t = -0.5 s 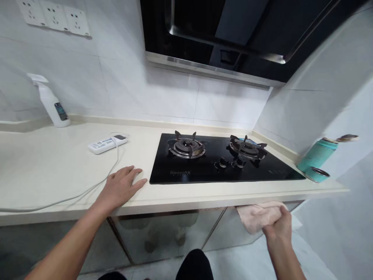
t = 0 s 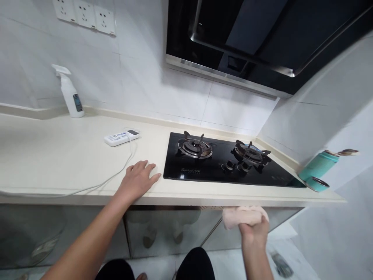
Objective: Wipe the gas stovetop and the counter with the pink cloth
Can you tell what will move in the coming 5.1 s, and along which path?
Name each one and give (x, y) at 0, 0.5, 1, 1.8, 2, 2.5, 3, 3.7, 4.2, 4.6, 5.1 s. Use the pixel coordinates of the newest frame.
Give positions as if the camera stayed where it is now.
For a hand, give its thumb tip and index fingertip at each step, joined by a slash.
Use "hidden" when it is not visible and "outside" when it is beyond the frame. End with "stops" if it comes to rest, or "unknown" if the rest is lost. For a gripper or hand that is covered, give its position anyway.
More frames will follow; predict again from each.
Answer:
pink cloth: (242, 216) (136, 233) (157, 229) (266, 217) (272, 217) (289, 215) (346, 196) (263, 186) (219, 185) (214, 189) (199, 188)
right hand: (256, 211)/(258, 213) (158, 211)/(148, 209) (176, 210)/(169, 206) (282, 210)/(273, 204) unknown

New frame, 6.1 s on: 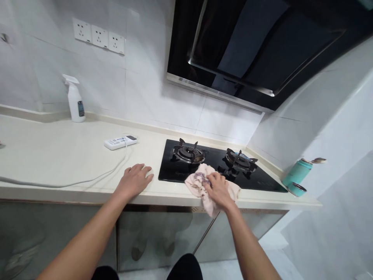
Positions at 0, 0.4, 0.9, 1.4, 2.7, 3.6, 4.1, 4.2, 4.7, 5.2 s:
pink cloth: (210, 187) (177, 193) (184, 193) (173, 194) (149, 195) (183, 195) (189, 198) (174, 198) (124, 196) (152, 197)
left hand: (151, 174)/(151, 170) (150, 173)/(150, 170) (202, 195)/(194, 178) (179, 210)/(185, 190) (155, 203)/(163, 184) (197, 209)/(199, 189) (195, 210)/(202, 192) (180, 210)/(188, 189) (127, 201)/(134, 178) (160, 208)/(165, 182)
right hand: (204, 183)/(204, 180) (193, 179)/(190, 172) (216, 180)/(216, 178) (216, 182)/(216, 178) stops

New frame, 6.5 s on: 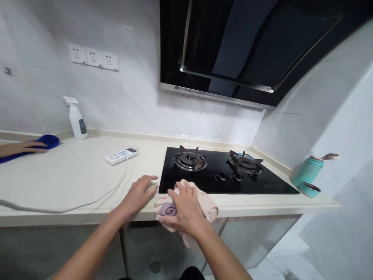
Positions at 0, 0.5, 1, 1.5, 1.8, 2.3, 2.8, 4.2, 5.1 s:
pink cloth: (188, 208) (208, 204) (261, 215) (236, 171) (206, 177) (179, 185) (166, 185) (270, 185) (188, 192)
right hand: (160, 220)/(169, 192) (203, 186)/(204, 180) (259, 205)/(266, 209) (245, 155)/(251, 155) (205, 176)/(207, 168) (176, 185)/(181, 178) (161, 191)/(167, 179) (270, 187)/(278, 186) (193, 198)/(192, 186)

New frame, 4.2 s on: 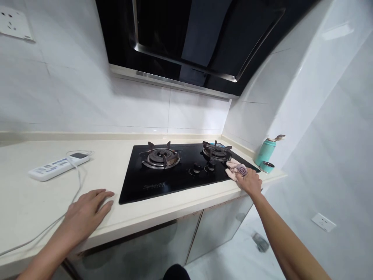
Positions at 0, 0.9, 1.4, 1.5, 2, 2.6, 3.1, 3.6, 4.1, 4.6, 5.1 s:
pink cloth: (238, 170) (158, 196) (220, 182) (205, 185) (134, 219) (249, 203) (231, 193) (213, 182) (164, 192) (169, 183) (168, 178)
right hand: (239, 173)/(245, 170) (163, 202)/(162, 188) (221, 186)/(225, 178) (208, 190)/(211, 182) (137, 227)/(141, 209) (251, 198)/(253, 196) unknown

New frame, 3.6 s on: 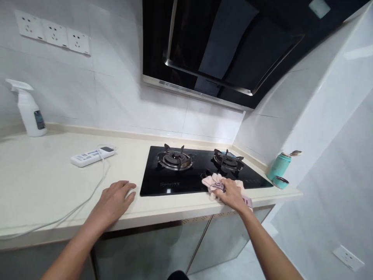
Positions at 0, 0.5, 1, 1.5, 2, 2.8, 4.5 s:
pink cloth: (224, 188) (178, 190) (183, 183) (181, 179) (195, 173) (212, 166) (249, 188)
right hand: (215, 189)/(218, 185) (175, 199)/(173, 191) (189, 188)/(190, 178) (180, 183)/(184, 176) unknown

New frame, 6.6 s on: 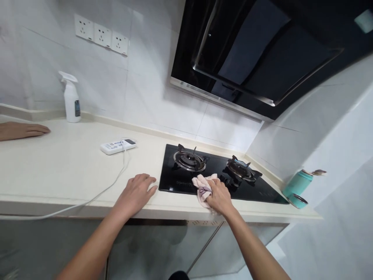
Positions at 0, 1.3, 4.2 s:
pink cloth: (206, 189) (160, 186) (156, 187)
left hand: (154, 186)/(156, 182) (144, 180)/(150, 175) (149, 182)/(146, 175)
right hand: (205, 192)/(205, 181) (154, 192)/(158, 190) (182, 270)/(180, 266)

